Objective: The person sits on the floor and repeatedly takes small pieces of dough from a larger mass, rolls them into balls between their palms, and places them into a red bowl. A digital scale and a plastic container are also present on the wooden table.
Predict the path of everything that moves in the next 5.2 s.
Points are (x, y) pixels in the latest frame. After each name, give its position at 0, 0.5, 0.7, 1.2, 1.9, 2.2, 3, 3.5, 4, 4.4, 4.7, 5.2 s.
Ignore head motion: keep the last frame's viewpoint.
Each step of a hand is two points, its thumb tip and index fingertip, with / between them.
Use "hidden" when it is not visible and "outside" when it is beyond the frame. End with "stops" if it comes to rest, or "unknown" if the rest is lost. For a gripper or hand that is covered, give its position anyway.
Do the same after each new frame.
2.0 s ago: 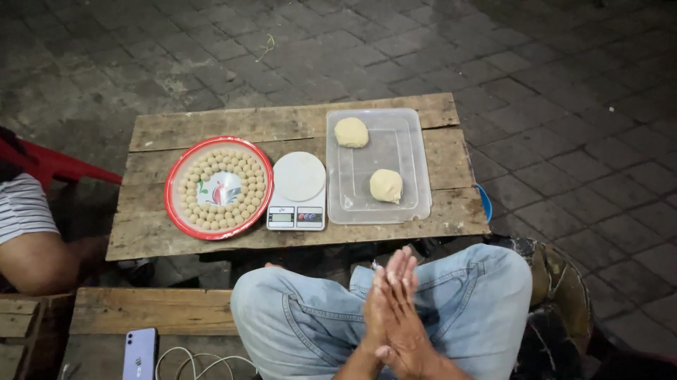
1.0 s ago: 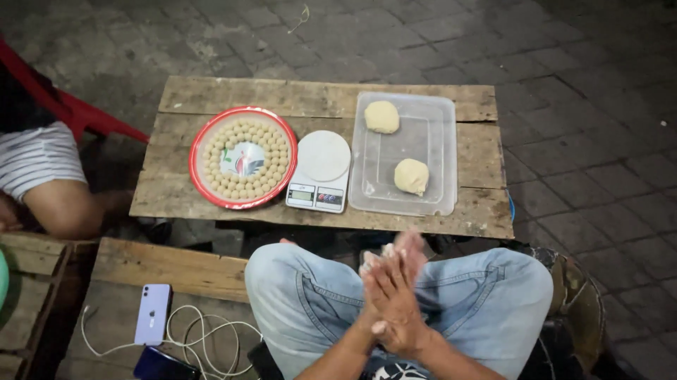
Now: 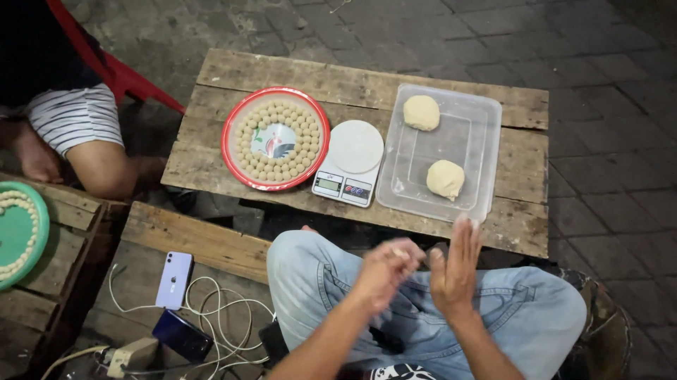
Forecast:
small dough ball: (401, 254) (251, 141) hidden hidden hidden hidden hidden hidden hidden hidden hidden hidden
large lump of pale dough: (445, 179) (445, 179) (445, 179) (445, 179) (445, 179) (445, 179) (445, 179) (444, 176) (456, 169) (452, 175) (448, 166) (444, 181)
left hand: (409, 255)/(415, 246) (262, 140)/(253, 129) (258, 134)/(257, 124) (258, 133)/(253, 126) (288, 196)/(294, 199) (325, 255)/(312, 235) (387, 323)/(379, 291) (422, 230)/(409, 201) (414, 211)/(412, 198) stops
right hand: (436, 253)/(457, 223) (397, 276)/(399, 252) (399, 275)/(398, 253) (399, 272)/(396, 254) (399, 276)/(398, 258) (399, 274)/(401, 257) (457, 205)/(476, 186) (422, 182)/(430, 164) (449, 172)/(472, 159) (440, 181)/(453, 164) (437, 164)/(456, 151) (437, 193)/(429, 170)

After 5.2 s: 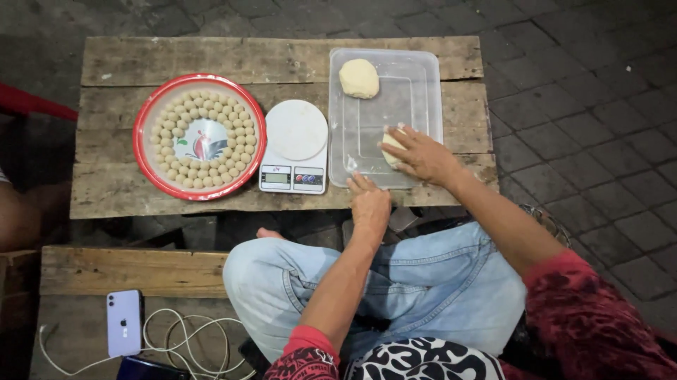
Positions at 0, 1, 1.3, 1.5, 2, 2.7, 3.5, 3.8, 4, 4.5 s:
large lump of pale dough: (397, 150) (379, 130) (381, 143) (380, 142) (383, 141) (385, 137) (383, 139) (386, 136) (385, 128) (383, 130)
small piece of dough: hidden hidden hidden hidden hidden hidden (396, 151) (408, 121) (398, 118) (333, 120)
left hand: (375, 190)/(367, 176) (378, 188)/(368, 176) (375, 188)/(368, 177) (373, 188)/(366, 176) (385, 191)/(370, 184) (381, 150)/(393, 133) (381, 155)/(391, 130) (387, 156)/(387, 124) (395, 137)/(386, 111) (334, 123)/(329, 117)
right hand: (392, 164)/(379, 142) (369, 140)/(375, 116) (380, 169)/(370, 151) (386, 161)/(389, 132) (383, 161)/(400, 145) (393, 153)/(402, 134) (396, 153)/(399, 145) (417, 139)/(416, 127) (432, 119)/(421, 103) (429, 116)/(409, 109)

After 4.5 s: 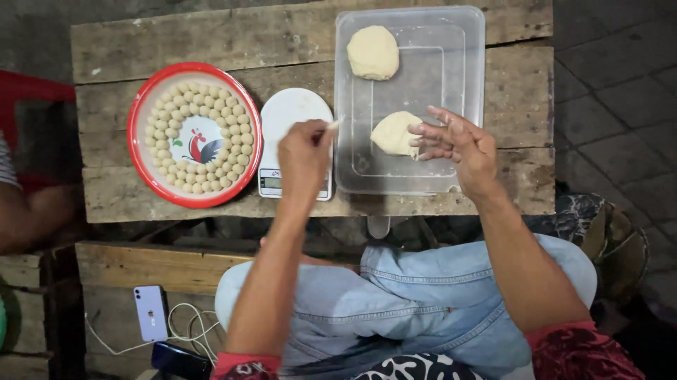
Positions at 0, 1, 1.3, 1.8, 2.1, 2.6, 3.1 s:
small piece of dough: (332, 127) (358, 125) (406, 138) (410, 140) (412, 146) (415, 140) (415, 147)
left hand: (333, 130)/(327, 122) (356, 130)/(351, 124) (398, 144)/(400, 134) (405, 135)/(405, 125) (405, 139)/(406, 138) (412, 136)/(411, 141) (411, 135)/(413, 142)
right hand: (457, 122)/(433, 107) (407, 142)/(408, 127) (404, 148)/(411, 131) (412, 146)/(416, 128) (417, 149)/(421, 141) (411, 146)/(417, 134) (419, 150)/(424, 134)

